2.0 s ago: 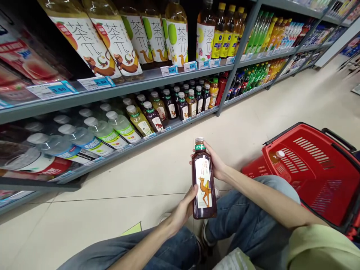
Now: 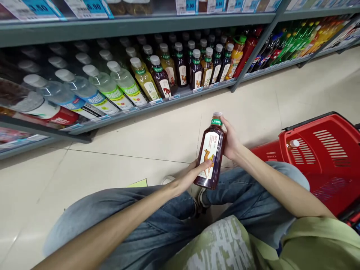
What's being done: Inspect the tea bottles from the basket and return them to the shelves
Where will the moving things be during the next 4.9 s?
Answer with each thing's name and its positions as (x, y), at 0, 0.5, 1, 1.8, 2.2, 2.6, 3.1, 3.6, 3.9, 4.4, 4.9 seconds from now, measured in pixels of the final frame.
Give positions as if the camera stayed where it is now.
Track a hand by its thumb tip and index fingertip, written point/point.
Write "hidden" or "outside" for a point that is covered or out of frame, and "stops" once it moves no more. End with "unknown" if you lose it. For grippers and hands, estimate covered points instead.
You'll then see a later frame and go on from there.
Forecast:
dark tea bottle with camel label: (211, 153) (211, 154) (210, 154) (210, 154) (210, 155) (209, 155) (207, 156) (208, 162) (209, 166) stops
left hand: (211, 160)/(214, 158) (214, 162)/(216, 162) (217, 169)/(217, 164) (219, 174)/(214, 163) (218, 173)/(216, 166) (218, 173)/(215, 164) (214, 179)/(214, 168) (216, 178)/(216, 170) (215, 176)/(216, 174) (215, 176)/(216, 172) (215, 176)/(215, 171)
right hand: (221, 116)/(213, 128) (220, 117)/(213, 130) (218, 116)/(211, 129) (218, 117)/(211, 129) (217, 119)/(211, 132) (216, 118)/(212, 132) (209, 119)/(207, 128) (205, 127)/(203, 132) stops

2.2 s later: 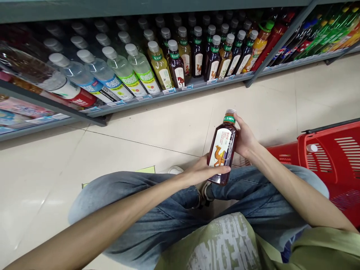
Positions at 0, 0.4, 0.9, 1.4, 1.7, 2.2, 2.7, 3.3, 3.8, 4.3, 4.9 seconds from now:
dark tea bottle with camel label: (223, 149) (223, 150) (220, 149) (221, 156) (221, 160) (221, 160) (221, 160) (264, 149) hidden hidden hidden
left hand: (232, 168)/(228, 160) (231, 168)/(227, 159) (226, 174)/(225, 162) (229, 173)/(227, 165) (227, 170)/(226, 169) (227, 170)/(226, 167) (227, 170)/(226, 166) (261, 186)/(246, 135) outside/(282, 158) outside/(311, 176) unknown
right hand: (235, 112)/(226, 126) (234, 112)/(227, 125) (228, 111)/(223, 120) (223, 119)/(220, 125) (220, 121)/(220, 126) (220, 122)/(219, 128) (221, 121)/(220, 126) (341, 38)/(297, 72) unknown

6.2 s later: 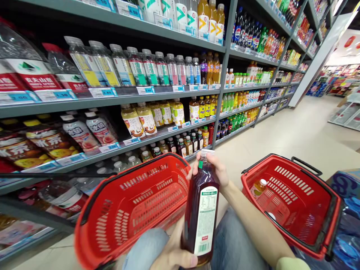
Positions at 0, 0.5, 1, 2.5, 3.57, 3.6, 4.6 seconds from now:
dark tea bottle with camel label: (202, 211) (184, 197) (176, 205) (174, 212) (180, 222) (180, 222) (173, 221)
left hand: (194, 263)/(202, 204) (183, 218)/(173, 202) (161, 222)/(188, 235) (169, 237)/(155, 233) (179, 251)/(184, 251) (179, 252)/(183, 251) (159, 240)/(171, 236)
right hand: (207, 155)/(199, 161) (199, 156)/(199, 161) (180, 170)/(181, 169) (178, 182)/(179, 187) (178, 189)/(178, 192) (178, 189)/(178, 192) (176, 185)/(177, 186)

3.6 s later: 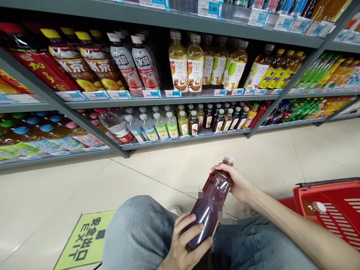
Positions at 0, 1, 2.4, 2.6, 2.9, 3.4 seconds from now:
dark tea bottle with camel label: (209, 207) (201, 200) (203, 204) (201, 204) (202, 202) (207, 198)
left hand: (201, 236)/(208, 242) (181, 208)/(192, 208) (184, 209)/(201, 221) (182, 209)/(198, 219) (184, 208)/(201, 218) (186, 209)/(207, 219)
right hand: (215, 167)/(213, 170) (217, 164)/(217, 165) (214, 171)/(216, 170) (212, 181)/(212, 174) (211, 175)/(210, 174) (215, 164)/(220, 168)

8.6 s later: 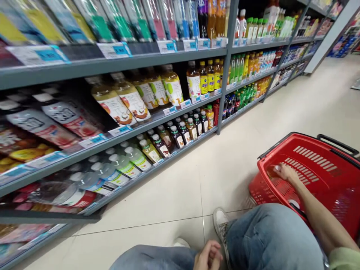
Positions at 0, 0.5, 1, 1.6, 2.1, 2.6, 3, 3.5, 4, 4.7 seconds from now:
yellow tea bottle with white and green label: (275, 172) (262, 170) (232, 167) (213, 205) (226, 203) (240, 202) (212, 203) (186, 207) (199, 203) (199, 213)

